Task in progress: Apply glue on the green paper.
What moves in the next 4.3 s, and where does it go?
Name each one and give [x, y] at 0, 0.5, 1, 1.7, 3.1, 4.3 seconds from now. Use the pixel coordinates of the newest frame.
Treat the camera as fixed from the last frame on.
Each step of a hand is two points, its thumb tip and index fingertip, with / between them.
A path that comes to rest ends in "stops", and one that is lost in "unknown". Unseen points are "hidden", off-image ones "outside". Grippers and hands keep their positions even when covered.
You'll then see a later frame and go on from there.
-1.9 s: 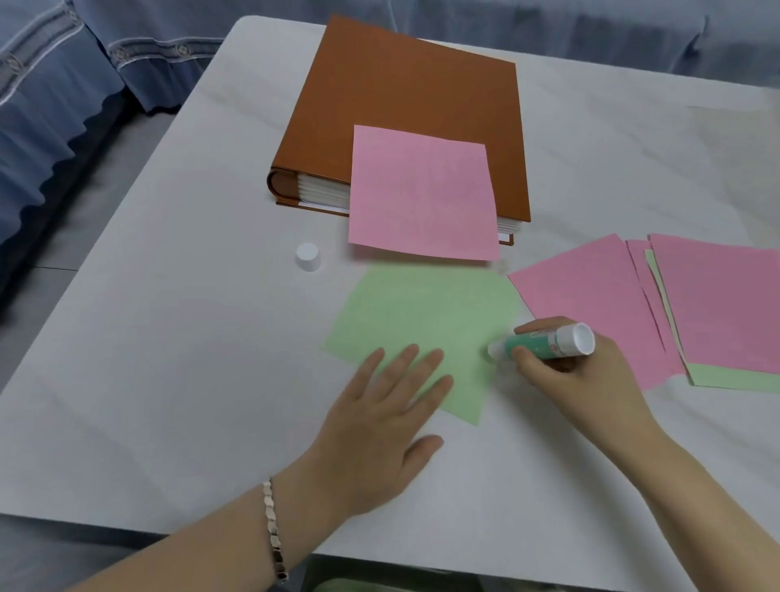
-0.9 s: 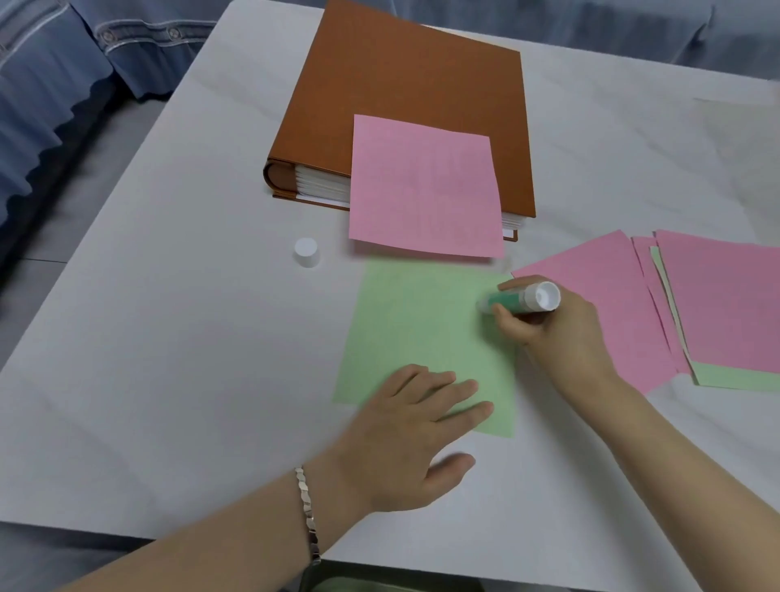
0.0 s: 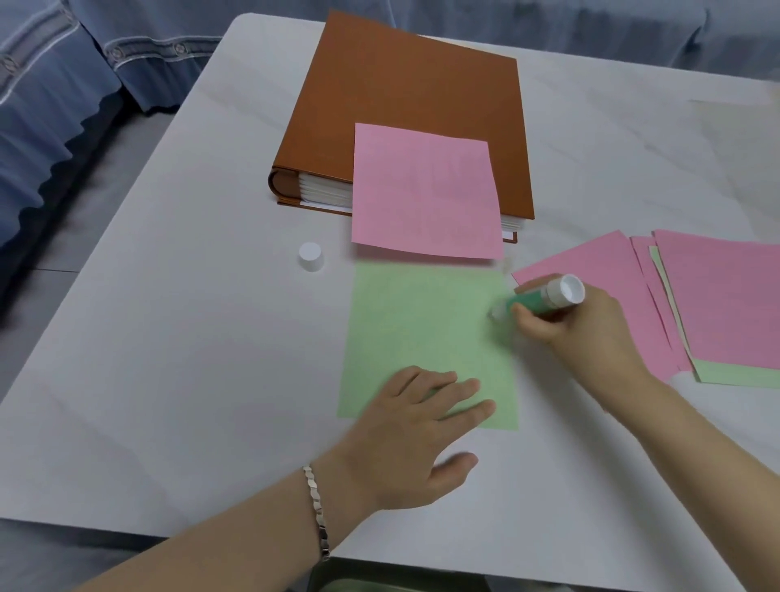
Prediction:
green and white glue stick: [539, 300] [525, 320] [591, 310] [587, 337] [544, 302] [496, 326]
green square paper: [429, 341] [428, 342] [416, 364] [424, 403] [459, 386] [459, 384]
left hand: [473, 450]/[485, 405] [472, 452]/[485, 407] [495, 446]/[476, 409] [374, 327]/[391, 313] [386, 367]/[378, 324] [384, 368]/[378, 325]
right hand: [509, 311]/[514, 301] [496, 333]/[498, 322] [562, 304]/[550, 316] [558, 329]/[545, 340] [512, 311]/[519, 310] [471, 337]/[477, 330]

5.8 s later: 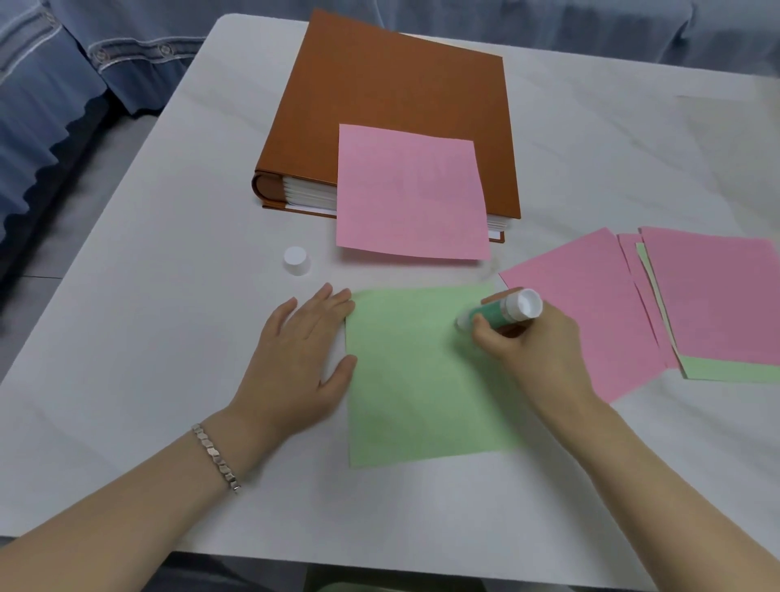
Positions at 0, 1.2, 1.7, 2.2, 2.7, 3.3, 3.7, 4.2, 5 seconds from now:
green and white glue stick: [498, 312] [486, 336] [527, 332] [520, 343] [513, 344] [523, 348] [488, 355] [555, 353] [511, 366]
green square paper: [434, 370] [435, 371] [435, 369] [434, 371] [428, 363] [429, 364] [423, 358] stops
left hand: [349, 352]/[352, 302] [353, 354]/[354, 327] [353, 355]/[355, 327] [354, 353]/[355, 327] [350, 346]/[352, 330] [346, 359]/[349, 325] stops
right hand: [471, 318]/[478, 314] [462, 349]/[466, 341] [494, 342]/[501, 332] [492, 356]/[499, 350] [485, 355]/[490, 344] [492, 363]/[498, 356] [462, 369]/[465, 362] [521, 364]/[525, 353] [480, 380]/[483, 371]

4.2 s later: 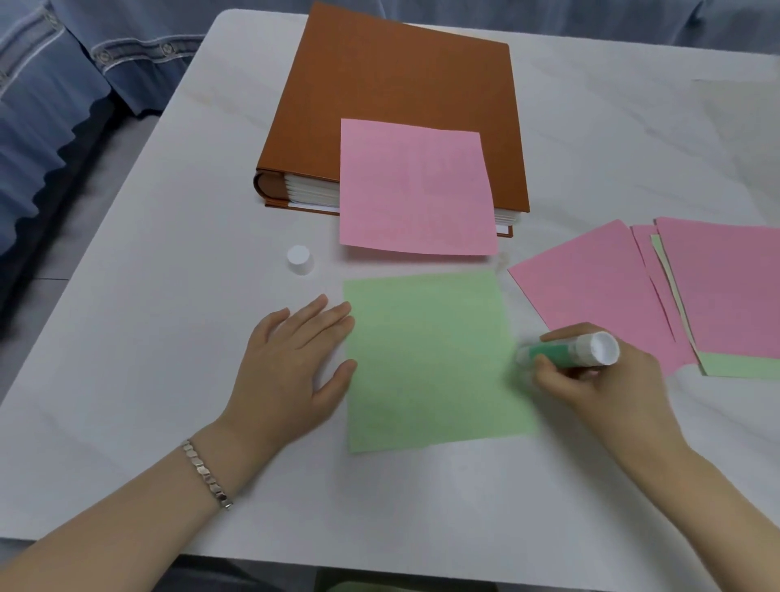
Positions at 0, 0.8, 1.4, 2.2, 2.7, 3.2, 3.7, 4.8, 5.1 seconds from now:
green and white glue stick: [567, 353] [521, 366] [572, 369] [519, 386] [588, 380] [562, 405] [521, 418] [540, 335] [539, 338]
left hand: [349, 355]/[350, 322] [350, 357]/[349, 323] [352, 358]/[351, 320] [363, 389]/[358, 331] [364, 387]/[360, 330] [364, 388]/[360, 331] [364, 390]/[360, 331] [344, 326]/[327, 304] [352, 325]/[362, 327]
right hand: [531, 363]/[536, 353] [489, 380]/[492, 372] [535, 381]/[539, 368] [493, 404]/[490, 393] [548, 394]/[553, 383] [530, 429]/[530, 415] [492, 441]/[490, 427] [510, 335]/[508, 324] [507, 338]/[510, 324]

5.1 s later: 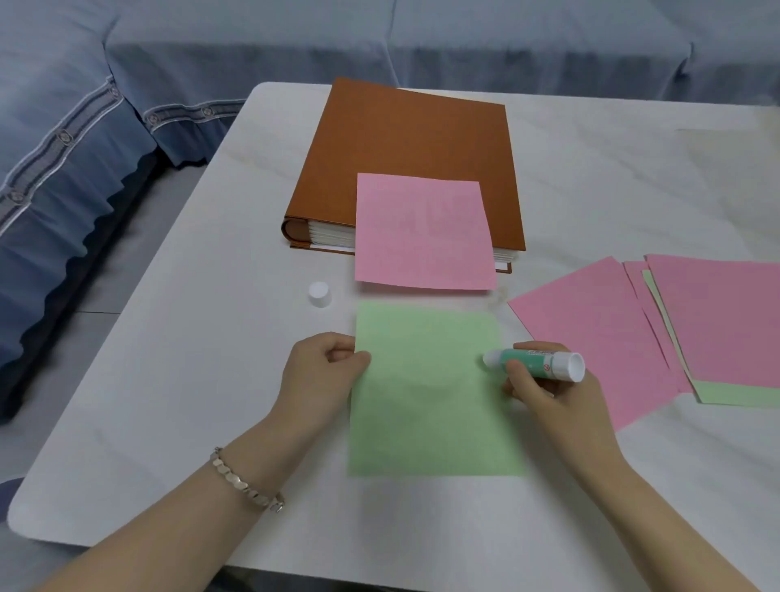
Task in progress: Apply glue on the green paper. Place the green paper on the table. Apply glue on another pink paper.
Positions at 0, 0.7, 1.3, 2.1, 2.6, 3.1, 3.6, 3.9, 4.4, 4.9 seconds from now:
green and white glue stick: [534, 364] [461, 291] [541, 314] [646, 352] [514, 353] [466, 354] [486, 322] [489, 351] [461, 325] [479, 363]
green square paper: [433, 388] [243, 251] [242, 284] stops
pink square paper: [598, 337] [598, 337] [598, 337] [556, 386] [509, 417] [485, 402] [481, 406] [488, 411] [485, 408] [483, 404]
left hand: [364, 352]/[373, 354] [144, 255]/[156, 239] [322, 292]/[332, 264] [464, 396]/[448, 376] [455, 428]/[447, 379] [449, 417]/[431, 372] [446, 417]/[441, 382] [445, 417]/[441, 397] [444, 418]/[441, 399] [442, 413]/[448, 403]
right hand: [505, 364]/[507, 351] [425, 295]/[425, 277] [499, 322]/[503, 302] [602, 351]/[608, 338] [485, 356]/[480, 358] [446, 373]/[446, 364] [462, 324]/[461, 323] [461, 362]/[461, 357] [440, 337]/[445, 332] [457, 379]/[453, 370]

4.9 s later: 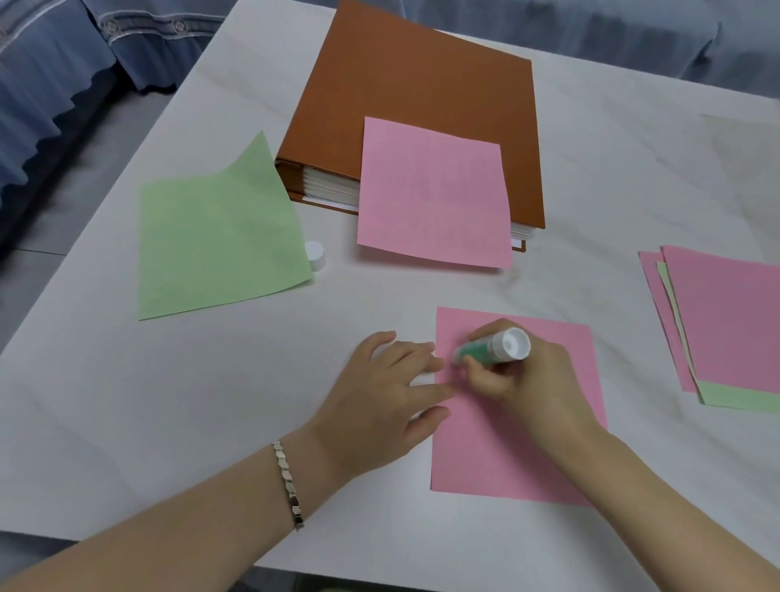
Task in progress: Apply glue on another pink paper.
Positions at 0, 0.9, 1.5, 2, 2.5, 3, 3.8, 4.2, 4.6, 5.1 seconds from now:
green and white glue stick: [491, 349] [563, 331] [512, 328] [545, 325] [527, 315] [555, 357] [592, 353] [565, 355] [575, 313] [580, 358]
pink square paper: [517, 404] [530, 403] [517, 403] [521, 407] [525, 405] [528, 406] [533, 409] [533, 407] [535, 405] [539, 403]
left hand: [444, 399]/[450, 387] [454, 412]/[478, 402] [468, 428]/[472, 409] [484, 425]/[492, 398] [484, 430]/[495, 400] [483, 430]/[499, 414] [502, 452]/[490, 417] [502, 453]/[513, 423] [498, 447]/[513, 422] [501, 444]/[528, 426]
right hand: [464, 364]/[462, 354] [538, 317]/[538, 322] [479, 339]/[486, 335] [514, 325]/[533, 314] [496, 327]/[506, 319] [519, 366]/[532, 357] [553, 357]/[560, 344] [538, 361]/[541, 357] [551, 315]/[554, 305] [552, 369]/[549, 364]

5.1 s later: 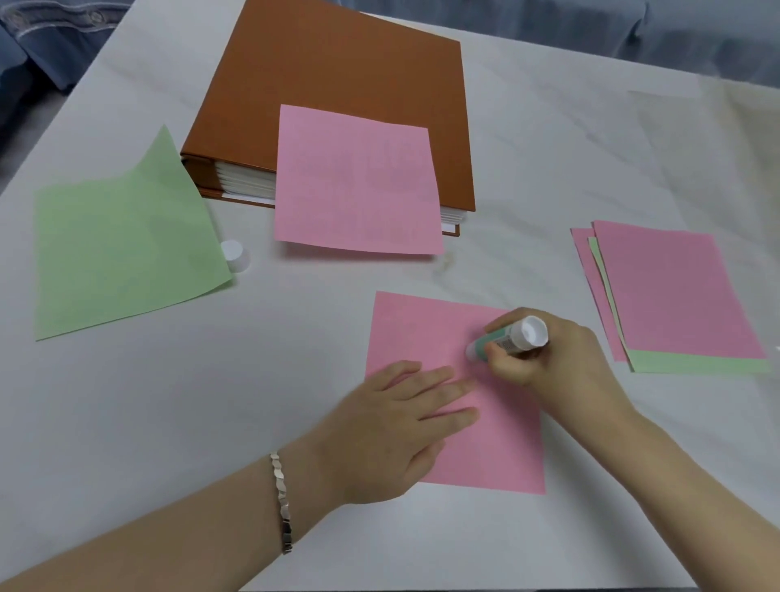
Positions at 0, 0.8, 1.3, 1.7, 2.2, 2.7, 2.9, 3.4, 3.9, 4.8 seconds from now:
green and white glue stick: [508, 339] [519, 334] [539, 357] [532, 312] [546, 336] [522, 308] [535, 291] [539, 327] [540, 344] [525, 324]
pink square paper: [453, 391] [454, 389] [452, 389] [454, 389] [422, 358] [422, 360] [423, 361] [424, 360] [415, 349] [410, 348]
left hand: [438, 433]/[467, 411] [439, 433]/[467, 414] [451, 433]/[466, 415] [450, 434]/[467, 416] [444, 413]/[450, 392] [450, 423]/[475, 395] [450, 423]/[476, 394] [448, 421]/[475, 396] [446, 410]/[451, 382] [441, 417]/[443, 372]
right hand: [483, 353]/[479, 348] [492, 346]/[487, 342] [512, 362]/[506, 360] [508, 314]/[509, 310] [520, 340]/[522, 334] [498, 309]/[502, 307] [515, 291]/[515, 282] [512, 332]/[511, 331] [515, 349]/[520, 348] [498, 328]/[503, 321]

